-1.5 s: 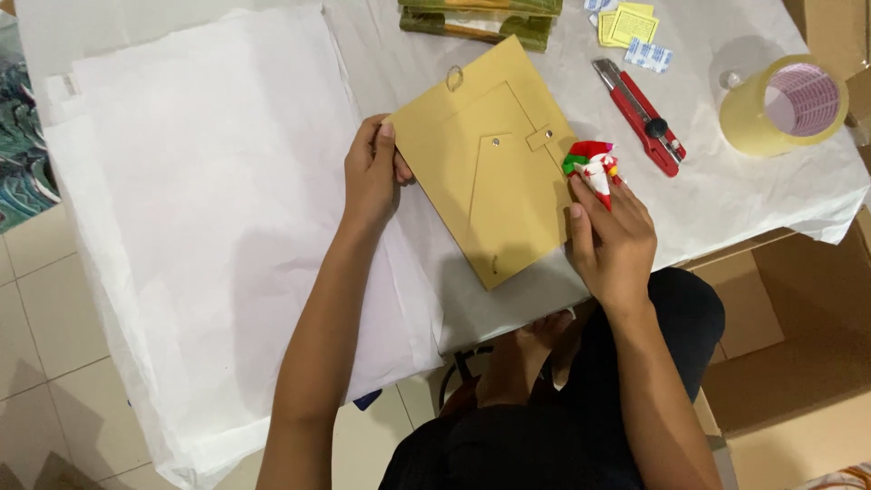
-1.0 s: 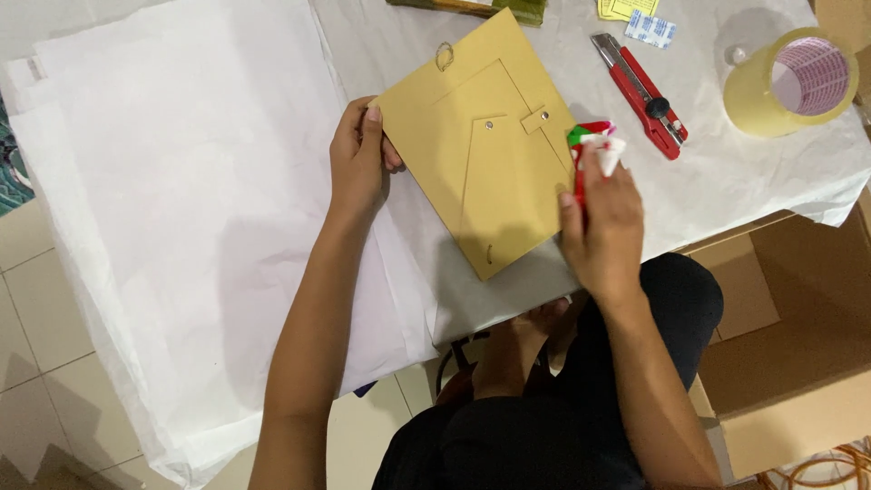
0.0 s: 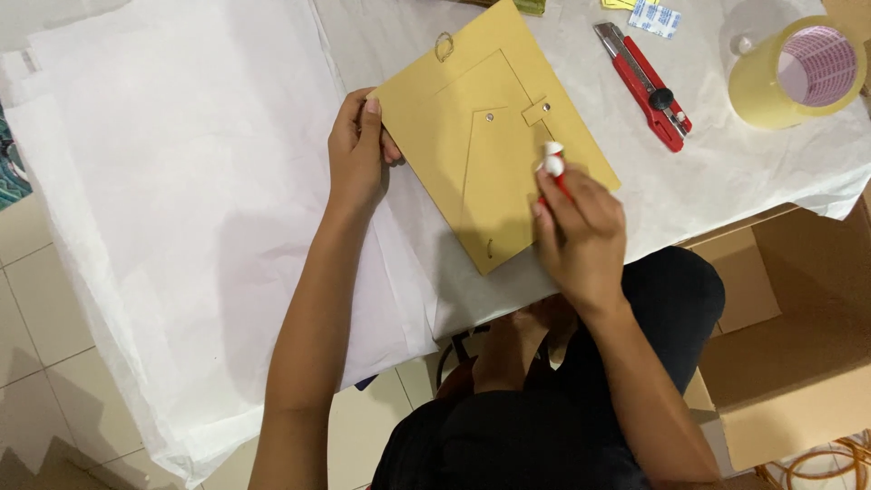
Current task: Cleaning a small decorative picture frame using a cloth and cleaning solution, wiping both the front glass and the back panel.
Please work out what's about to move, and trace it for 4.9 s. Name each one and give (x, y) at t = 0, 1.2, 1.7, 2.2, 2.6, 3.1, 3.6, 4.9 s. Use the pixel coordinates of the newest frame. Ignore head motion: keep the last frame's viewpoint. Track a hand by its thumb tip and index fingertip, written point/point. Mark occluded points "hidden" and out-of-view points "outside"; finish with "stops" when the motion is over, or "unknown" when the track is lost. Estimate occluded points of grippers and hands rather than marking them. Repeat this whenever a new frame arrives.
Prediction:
multicolored cloth: (553, 169) (582, 168) (543, 186) (582, 171) (540, 187) (597, 165) (535, 194) (537, 193)
right hand: (539, 198)/(539, 172) (579, 187)/(579, 166) (535, 209)/(540, 185) (575, 187)/(578, 171) (530, 211)/(536, 191) (598, 178)/(598, 163) (531, 209)/(534, 198) (539, 203)/(538, 185)

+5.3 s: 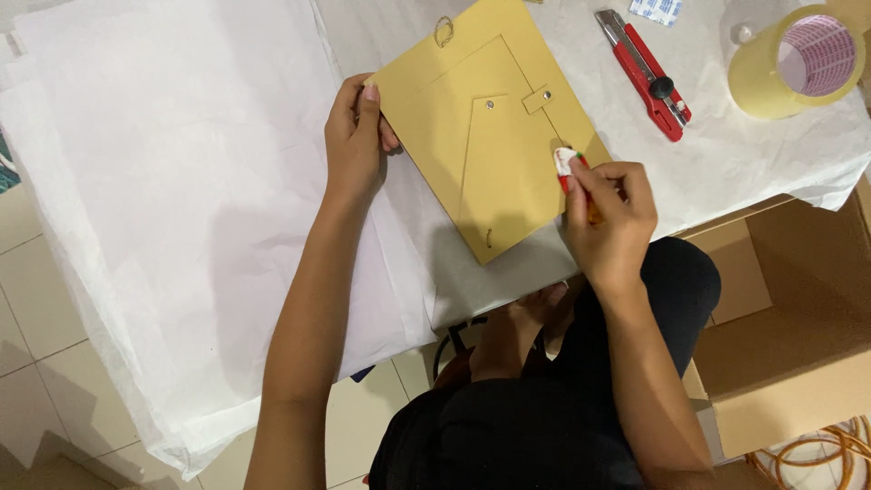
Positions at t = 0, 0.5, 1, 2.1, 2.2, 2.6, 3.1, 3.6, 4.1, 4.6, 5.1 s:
multicolored cloth: (569, 169) (542, 182) (563, 172) (570, 171) (554, 177) (531, 187) (593, 162) (530, 189) (589, 163) (561, 173) (550, 174)
right hand: (576, 173)/(575, 160) (548, 187)/(547, 175) (569, 182)/(567, 161) (571, 175)/(573, 163) (555, 187)/(556, 168) (537, 194)/(531, 184) (599, 165)/(598, 153) (537, 197)/(530, 184) (596, 167)/(595, 155) (563, 181)/(564, 165) (559, 183)/(554, 168)

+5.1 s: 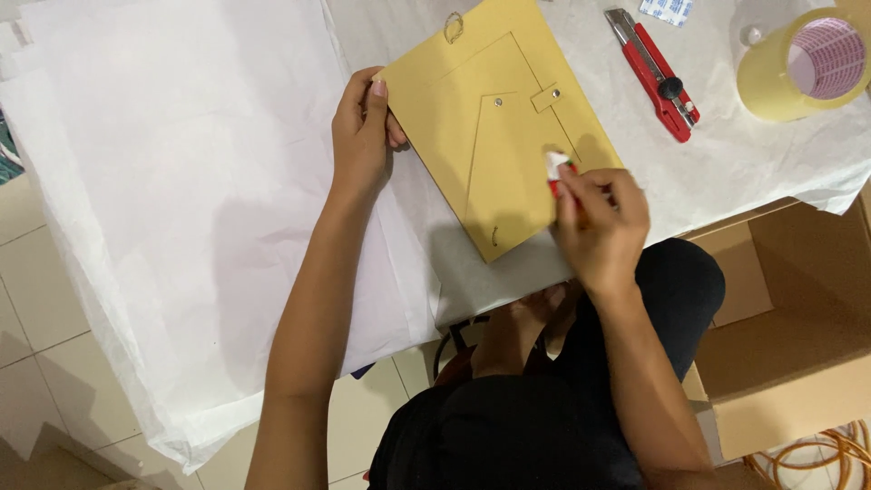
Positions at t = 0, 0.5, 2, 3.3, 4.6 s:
multicolored cloth: (559, 173) (577, 127) (536, 57) (397, 65) (427, 132)
right hand: (568, 182)/(564, 166) (582, 134)/(582, 117) (535, 67)/(539, 45) (390, 79)/(411, 98) (407, 197)/(424, 128)

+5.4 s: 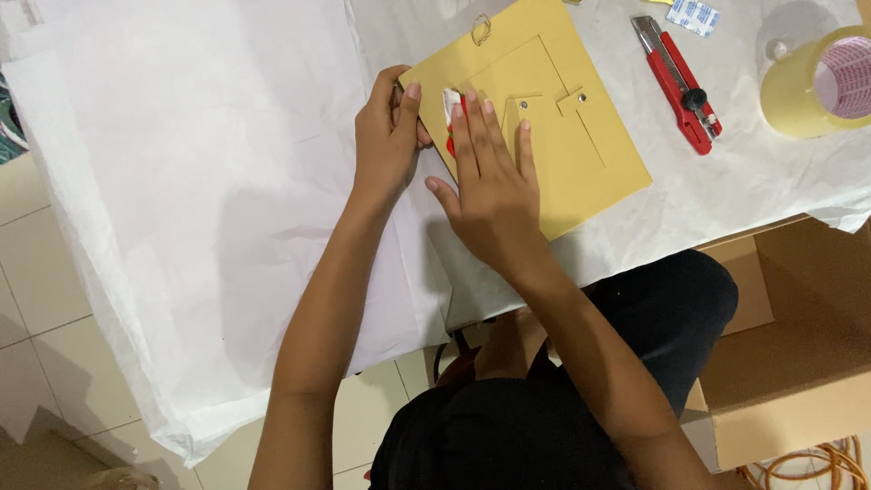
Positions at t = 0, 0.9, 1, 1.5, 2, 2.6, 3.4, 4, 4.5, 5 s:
multicolored cloth: (456, 117) (473, 238) (486, 225) (499, 204) (519, 156) (531, 172) (530, 188) (523, 123) (514, 175) (514, 181)
right hand: (428, 175)/(457, 108) (486, 233)/(476, 228) (533, 217)/(506, 209) (514, 185)/(522, 188) (546, 135)/(527, 130) (541, 166)/(531, 161) (518, 202)/(511, 180) (490, 159)/(499, 99) (476, 219)/(488, 166) (473, 228)/(484, 171)

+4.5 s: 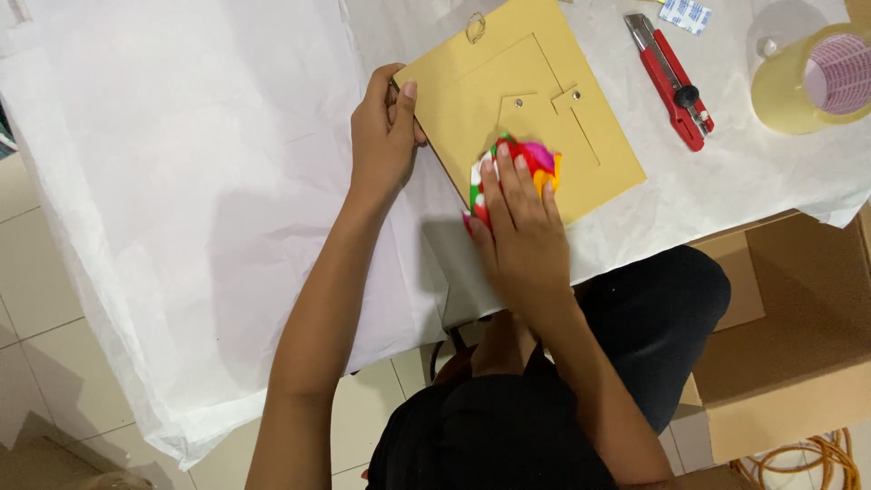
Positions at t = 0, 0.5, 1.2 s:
multicolored cloth: (510, 174) (511, 180) (509, 51)
right hand: (472, 218)/(484, 165) (469, 227)/(481, 170) (469, 76)/(497, 14)

